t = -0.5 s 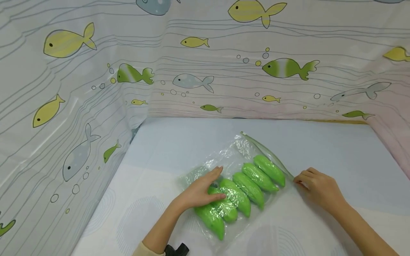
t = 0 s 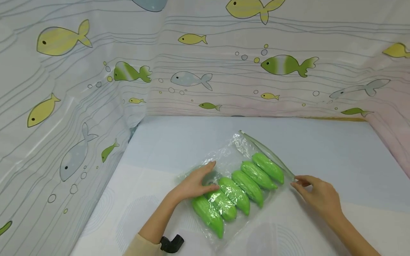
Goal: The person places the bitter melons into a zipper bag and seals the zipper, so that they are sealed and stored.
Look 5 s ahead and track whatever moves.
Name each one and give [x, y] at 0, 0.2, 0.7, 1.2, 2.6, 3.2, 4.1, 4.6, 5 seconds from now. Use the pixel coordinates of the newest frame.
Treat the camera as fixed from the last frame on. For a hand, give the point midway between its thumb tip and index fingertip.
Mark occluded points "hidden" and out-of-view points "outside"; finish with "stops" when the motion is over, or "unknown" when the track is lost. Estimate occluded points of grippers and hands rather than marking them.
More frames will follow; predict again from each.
clear zipper bag of green bitter melons: [233, 183] [233, 183] [234, 183] [237, 185] [237, 186] [239, 185] [243, 186] stops
left hand: [213, 175] [206, 169] [196, 168] [196, 173] [200, 185] [202, 188] [205, 198] [206, 199] [206, 191]
right hand: [291, 183] [290, 182] [283, 183] [281, 178] [277, 171] [276, 167] [275, 164] stops

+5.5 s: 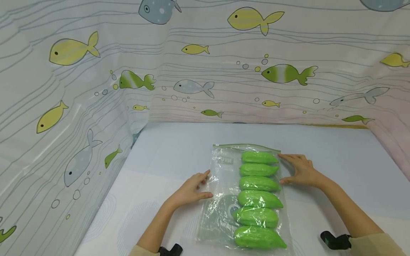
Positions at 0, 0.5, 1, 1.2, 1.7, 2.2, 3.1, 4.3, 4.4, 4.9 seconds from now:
left hand: [207, 183] [209, 173] [210, 167] [211, 165] [212, 161] [213, 153] [214, 146] stops
right hand: [277, 169] [276, 166] [275, 164] [275, 163] [273, 162] [272, 159] [275, 149] [275, 154] stops

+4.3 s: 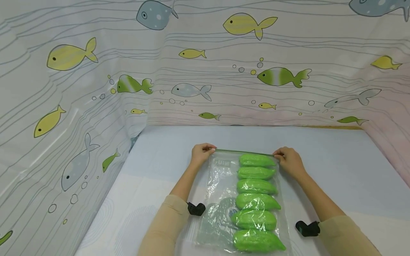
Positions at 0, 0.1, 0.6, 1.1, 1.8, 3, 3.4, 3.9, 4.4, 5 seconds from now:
clear zipper bag of green bitter melons: [243, 197] [243, 197] [244, 198] [244, 199] [244, 198] [244, 197] [243, 200] [244, 201] [246, 202] [248, 181]
left hand: [211, 149] [211, 150] [211, 150] [211, 154] [213, 150] [206, 142] [206, 145] [204, 148] [202, 148] [199, 129]
right hand: [272, 156] [272, 156] [273, 156] [273, 157] [253, 151] [273, 151] [277, 157] [283, 155] [292, 154] [301, 136]

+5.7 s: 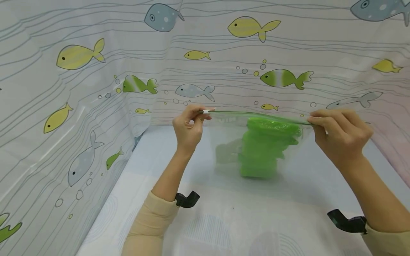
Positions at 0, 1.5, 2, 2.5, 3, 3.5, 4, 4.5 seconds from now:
clear zipper bag of green bitter melons: [255, 145] [254, 150] [257, 150] [263, 152] stops
left hand: [203, 111] [207, 129] [211, 128] [214, 130] [213, 131] [214, 135] [213, 135] [210, 135]
right hand: [314, 114] [291, 130] [273, 125] [227, 130] [212, 131] [218, 129] [224, 130] [233, 129]

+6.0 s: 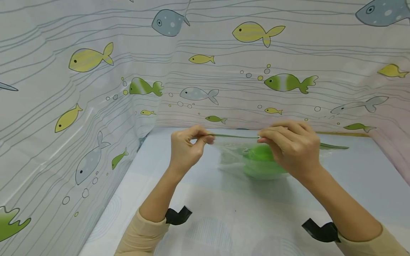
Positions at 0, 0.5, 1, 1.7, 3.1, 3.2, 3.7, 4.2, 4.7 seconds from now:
left hand: [208, 137] [207, 136] [206, 136] [204, 137] [201, 136] stops
right hand: [257, 133] [266, 131] [277, 132] [288, 133] [308, 132] [309, 132] [315, 132] [320, 131] [321, 133]

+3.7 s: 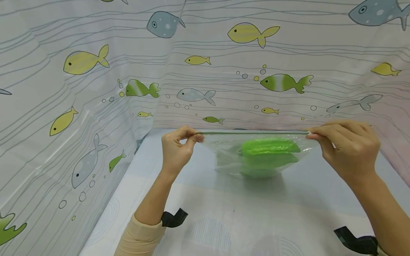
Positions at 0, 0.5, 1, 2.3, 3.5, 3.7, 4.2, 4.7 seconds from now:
clear zipper bag of green bitter melons: [256, 153] [255, 152] [256, 153] [258, 151] [257, 148] [255, 149] [255, 167] [250, 179]
left hand: [197, 136] [197, 136] [197, 136] [206, 137] [216, 141] [217, 140] [218, 146] [219, 157]
right hand: [310, 130] [315, 129] [316, 131] [311, 133] [283, 150] [278, 151] [281, 159] [276, 165]

